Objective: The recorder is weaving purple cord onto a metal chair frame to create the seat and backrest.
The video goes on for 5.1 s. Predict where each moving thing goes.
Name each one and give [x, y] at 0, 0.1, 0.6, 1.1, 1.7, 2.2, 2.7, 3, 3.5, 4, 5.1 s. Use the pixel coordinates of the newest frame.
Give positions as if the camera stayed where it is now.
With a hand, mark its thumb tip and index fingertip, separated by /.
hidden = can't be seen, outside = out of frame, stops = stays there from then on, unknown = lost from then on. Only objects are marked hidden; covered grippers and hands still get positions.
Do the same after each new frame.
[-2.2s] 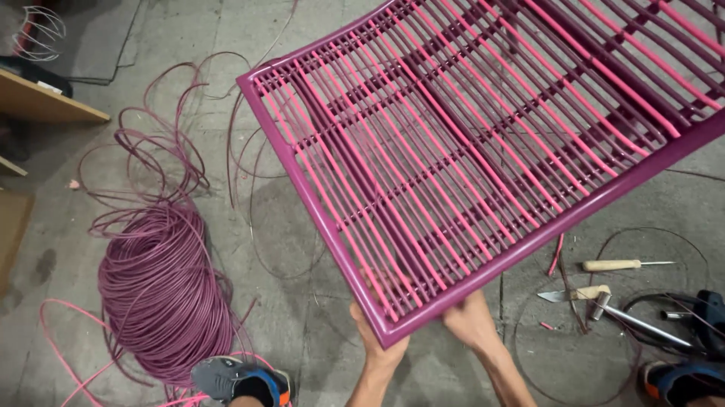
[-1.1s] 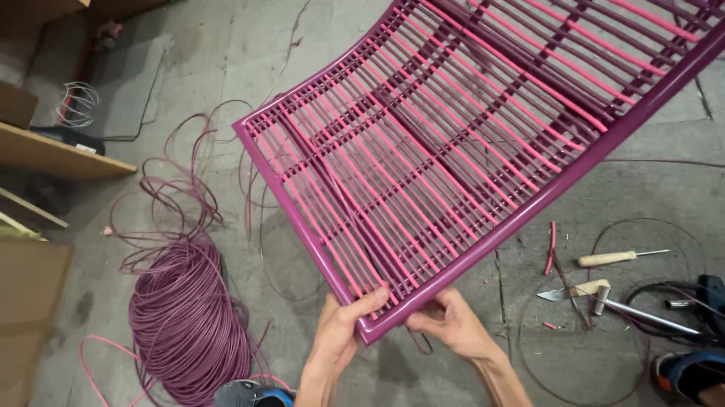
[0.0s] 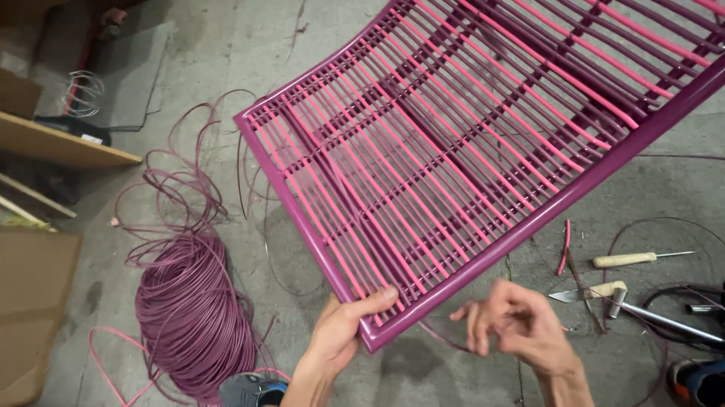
purple cord strand: [451, 343] [451, 339] [421, 331] [412, 340] [435, 322] [420, 332] [447, 280] [430, 293] [396, 266] [414, 233] [406, 230]
left hand: [390, 296]/[385, 272] [390, 297]/[387, 276] [391, 297]/[392, 280] [392, 298]/[391, 279] [395, 295]/[395, 273] [390, 293]/[387, 267] [388, 293]/[383, 264] [388, 291]/[382, 263] [383, 293]/[381, 263] [377, 295]/[330, 280] [406, 132]/[430, 170]
right hand: [496, 342]/[496, 333] [476, 333]/[474, 324] [405, 324]/[400, 311] [404, 319]/[407, 297] [417, 321]/[438, 282] [440, 315]/[452, 298] [445, 280]/[451, 298] [439, 292]/[438, 312] [405, 255]/[400, 266] [449, 201]/[433, 227] [464, 213]/[455, 217]

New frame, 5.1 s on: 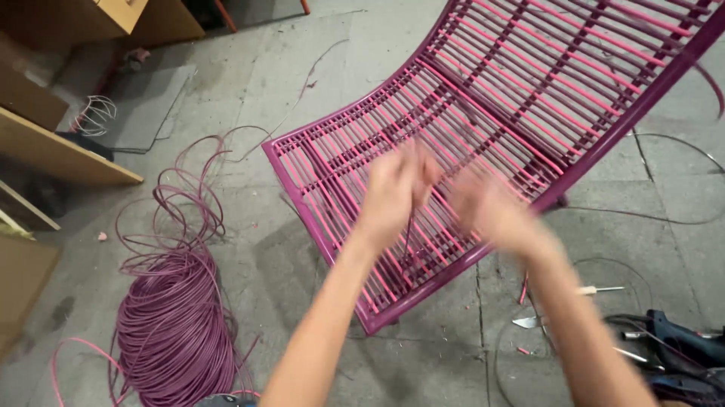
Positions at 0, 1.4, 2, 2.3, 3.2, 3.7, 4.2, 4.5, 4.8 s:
purple cord strand: [411, 220] [603, 96] [417, 208] [496, 145] [445, 146] [491, 35] [436, 216] [533, 179] [454, 206]
left hand: [420, 152]/[433, 179] [434, 229]/[439, 251] [430, 143]/[441, 173] [435, 182]/[447, 183] [428, 114]/[448, 121] [475, 57]/[501, 55] [478, 128]/[486, 161] [451, 251]/[453, 240] [430, 238]/[436, 237]
right hand: [451, 212]/[445, 218] [517, 119]/[506, 135] [473, 204]/[464, 208] [547, 127]/[540, 139] [457, 217]/[445, 215] [433, 251]/[437, 249] [435, 267]/[439, 254] [649, 121]/[611, 144] [556, 214]/[553, 208]

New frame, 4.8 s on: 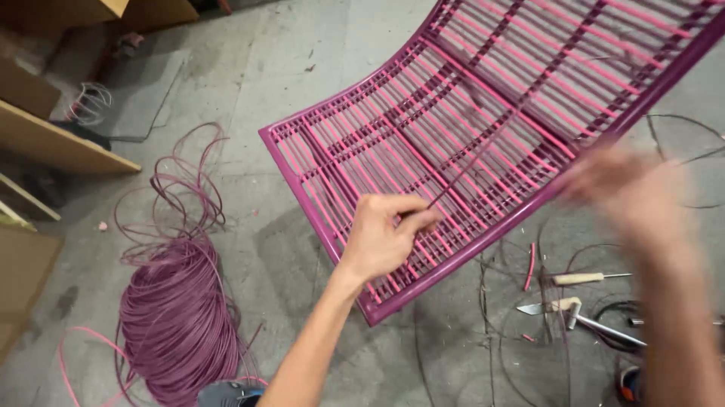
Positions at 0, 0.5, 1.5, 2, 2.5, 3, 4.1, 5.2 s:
purple cord strand: [459, 179] [420, 214] [406, 176] [381, 234] [440, 325] [385, 342] [438, 307] [418, 285]
left hand: [433, 214]/[439, 212] [386, 242]/[389, 216] [410, 285]/[401, 263] [407, 279]/[401, 261] [417, 288]/[402, 265] [420, 289]/[402, 269] [418, 288]/[400, 265] [389, 277]/[402, 264]
right hand: [567, 185]/[563, 179] [410, 231]/[403, 248] [406, 184]/[402, 214] [369, 203]/[369, 217] [447, 273]/[442, 280] [406, 280]/[409, 255] [406, 293]/[409, 287] [407, 352]/[413, 349]

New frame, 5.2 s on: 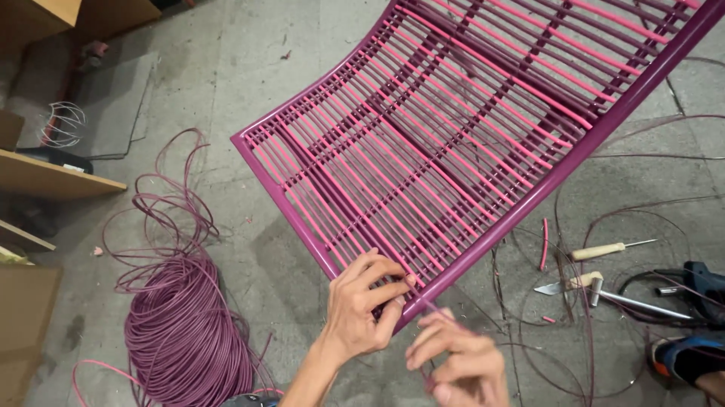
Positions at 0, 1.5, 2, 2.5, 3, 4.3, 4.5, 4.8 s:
purple cord strand: [431, 308] [433, 332] [436, 336] [442, 334] [439, 336] [446, 328] [440, 329] [440, 322]
left hand: [396, 302]/[408, 286] [409, 305]/[413, 287] [416, 301]/[424, 282] [418, 302]/[422, 285] [416, 303]/[419, 286] [419, 299]/[422, 283] [419, 299]/[421, 283] [410, 298]/[413, 281]
right hand: [427, 388]/[433, 383] [403, 317]/[419, 283] [417, 308]/[432, 283] [412, 316]/[427, 283] [415, 302]/[435, 281] [408, 303]/[415, 282] [408, 301]/[414, 282] [422, 312]/[429, 275]

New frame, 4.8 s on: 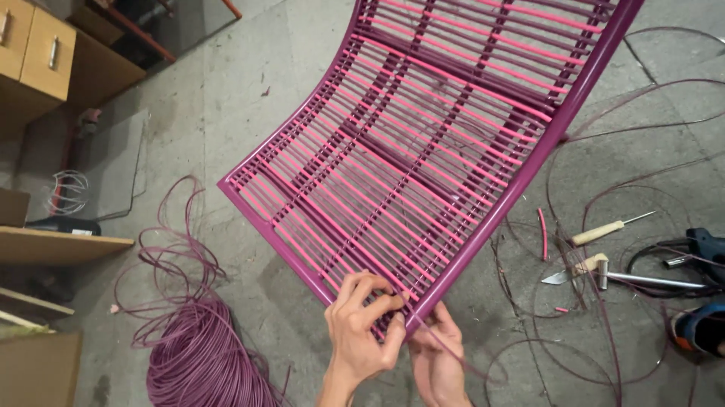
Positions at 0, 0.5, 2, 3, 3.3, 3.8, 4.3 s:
purple cord strand: [436, 339] [443, 339] [461, 306] [413, 350] [407, 347] [407, 335] [400, 340]
wooden-handled awl: [606, 230] [606, 230] [606, 230] [425, 213] [391, 221] [375, 212] [390, 260]
left hand: [398, 320]/[399, 303] [399, 322]/[399, 303] [390, 325]/[391, 310] [375, 334]/[377, 318] [374, 332]/[378, 314] [378, 326]/[380, 308] [382, 327]/[377, 311]
right hand: [421, 331]/[424, 291] [449, 302]/[424, 285] [660, 229]/[633, 238] [448, 265]/[420, 265] [412, 280]/[401, 275] [413, 271]/[391, 275] [414, 281]/[419, 278]

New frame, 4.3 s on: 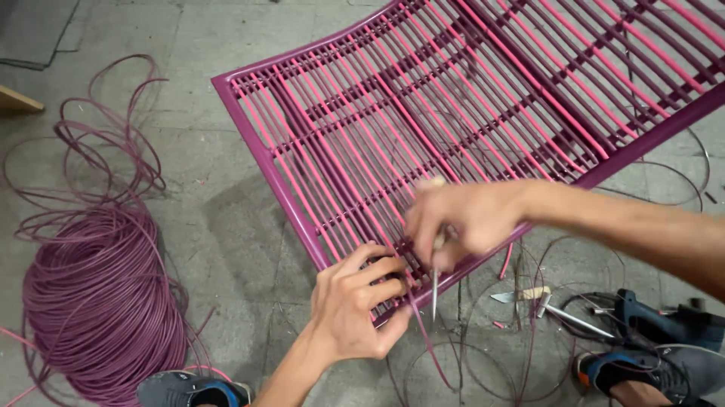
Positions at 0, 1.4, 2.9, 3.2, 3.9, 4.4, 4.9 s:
purple cord strand: [421, 328] [440, 263] [521, 174] [442, 169] [478, 222] [476, 226] [448, 216]
wooden-handled awl: [437, 243] [541, 324] stops
left hand: [402, 309]/[401, 292] [382, 273]/[394, 258] [447, 211]/[456, 225] outside/[528, 19] [460, 98]/[489, 115] [507, 40]/[548, 32] [522, 98]/[536, 135]
right hand: [452, 272]/[456, 270] [455, 214]/[452, 248] outside/[591, 33] [426, 245]/[429, 254] [522, 171]/[488, 199] [482, 216]/[459, 231] [420, 268]/[412, 275]

